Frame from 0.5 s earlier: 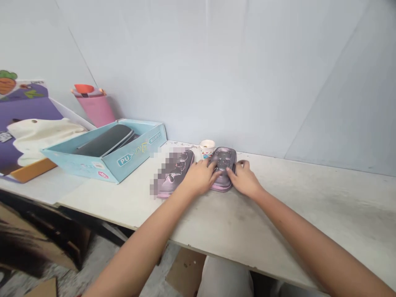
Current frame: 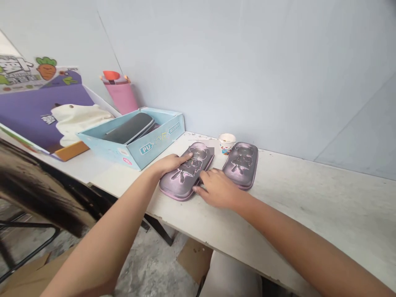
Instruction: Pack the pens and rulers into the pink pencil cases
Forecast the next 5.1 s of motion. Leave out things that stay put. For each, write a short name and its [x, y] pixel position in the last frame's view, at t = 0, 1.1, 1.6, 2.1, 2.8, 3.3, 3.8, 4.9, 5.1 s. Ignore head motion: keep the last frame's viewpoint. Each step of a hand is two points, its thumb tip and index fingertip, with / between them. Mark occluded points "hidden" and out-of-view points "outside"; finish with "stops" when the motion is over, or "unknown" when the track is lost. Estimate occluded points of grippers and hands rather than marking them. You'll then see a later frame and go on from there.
pink embossed pencil case: [187, 171] outside [376, 179] outside [371, 203] outside [315, 166] outside outside
bunch of pens and rulers: hidden hidden hidden hidden outside [338, 207] [292, 196] [276, 172] [276, 172]
left hand: [194, 156]/[188, 167] outside unknown

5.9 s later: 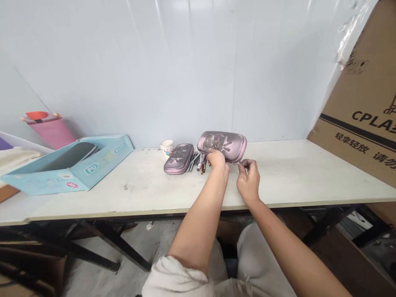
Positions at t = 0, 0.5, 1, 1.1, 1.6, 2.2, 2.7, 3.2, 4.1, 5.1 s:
pink embossed pencil case: [222, 145] [237, 149] [253, 174] [258, 184] [259, 162] [250, 170] [230, 161] [221, 154] stops
left hand: [211, 148]/[215, 146] [225, 145]/[225, 148] [247, 157]/[250, 153] [253, 161]/[257, 157] [245, 150]/[245, 145] [207, 158]/[205, 156] [205, 163]/[199, 163] [183, 143]/[191, 148] [192, 146]/[196, 150] [201, 160]/[198, 159]
right hand: [243, 167]/[243, 167] [264, 160]/[267, 160] [282, 146]/[288, 143] [280, 145]/[287, 142] [270, 132]/[265, 139] [258, 146]/[256, 150] [224, 142]/[228, 139] [195, 163]/[202, 168] [200, 153]/[207, 157] [203, 141]/[210, 147]

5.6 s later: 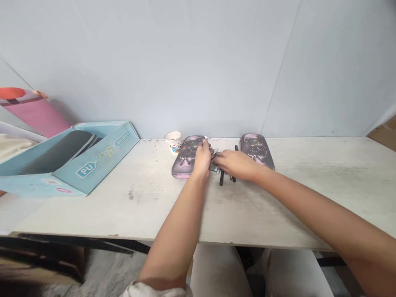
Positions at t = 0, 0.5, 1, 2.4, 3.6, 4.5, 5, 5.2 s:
bunch of pens and rulers: [221, 166] [221, 162] [223, 162] [234, 159] stops
right hand: [219, 162]/[217, 162] [220, 174]/[221, 175] [219, 172]/[219, 173] [269, 154]/[265, 152] [263, 155]/[261, 155] [266, 152]/[258, 151] stops

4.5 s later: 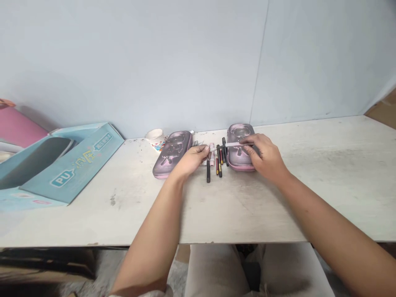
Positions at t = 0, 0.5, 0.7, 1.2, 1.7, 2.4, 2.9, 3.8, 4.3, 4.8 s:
bunch of pens and rulers: [212, 158] [212, 158] [212, 158] [212, 157] [208, 158] [206, 165] [210, 160] [209, 158] [205, 158] [205, 158]
pale pink pen: [235, 144] [238, 145] [239, 145] [238, 148] [242, 141] [223, 137] [210, 134] [222, 134] [231, 133] [236, 128]
left hand: [211, 148]/[210, 159] [205, 147]/[208, 144] [201, 147]/[202, 145] [210, 160]/[199, 160] [200, 145]/[200, 144] [194, 146]/[197, 145] [200, 147]/[203, 144] [212, 145]/[214, 154] [223, 151]/[228, 150] [224, 150]/[228, 150]
right hand: [247, 146]/[240, 146] [245, 148]/[239, 146] [246, 147]/[240, 145] [245, 150]/[238, 148] [247, 135]/[246, 138] [213, 158]/[209, 158] [210, 137]/[209, 135] [217, 121]/[219, 129] [226, 134]/[229, 119] [231, 126]/[224, 130]

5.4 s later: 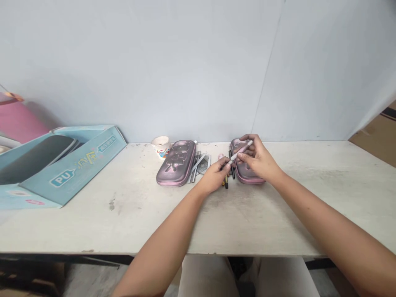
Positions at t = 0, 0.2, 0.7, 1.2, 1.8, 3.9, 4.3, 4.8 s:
pink embossed pencil case: [177, 163] [177, 163] [177, 163] [177, 163] [179, 164] [294, 129] [312, 130] [322, 132]
bunch of pens and rulers: [212, 167] [212, 167] [212, 167] [216, 169] [202, 162] stops
pale pink pen: [242, 150] [241, 154] [238, 162] hidden hidden hidden hidden hidden
left hand: [232, 166]/[234, 167] [232, 166]/[234, 169] [231, 167]/[232, 171] [223, 165]/[228, 161] [184, 157]/[175, 162] [280, 135]/[295, 122] [284, 135]/[290, 127] [302, 138]/[305, 132]
right hand: [238, 155]/[242, 142] [241, 153]/[243, 147] [243, 153]/[245, 161] [227, 163]/[234, 173] [230, 161]/[230, 153] [315, 196]/[307, 199] [353, 157]/[342, 160] [359, 169]/[348, 174]

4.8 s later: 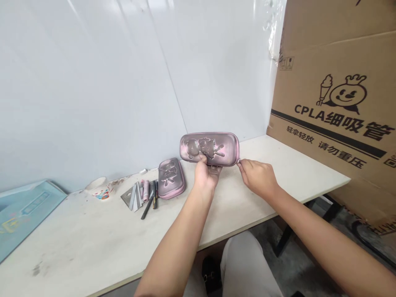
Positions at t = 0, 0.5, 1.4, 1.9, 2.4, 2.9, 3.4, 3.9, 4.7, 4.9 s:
pink embossed pencil case: [210, 149] [238, 156] [260, 170] [271, 145] [226, 159] [237, 143] [200, 146] [195, 149] [264, 204] [264, 171]
bunch of pens and rulers: hidden hidden [262, 172] [275, 146] [235, 162] [202, 175] [193, 175] stops
left hand: [206, 155]/[208, 149] [227, 156]/[231, 154] [246, 162]/[237, 155] [284, 142]/[276, 128] unknown
right hand: [239, 168]/[241, 172] [263, 158]/[251, 153] [283, 169]/[279, 162] [289, 148]/[282, 131] [220, 166]/[215, 152] [246, 146]/[241, 129] [219, 141]/[216, 138] [207, 162]/[209, 171] [265, 157]/[267, 164] [280, 152]/[268, 156]

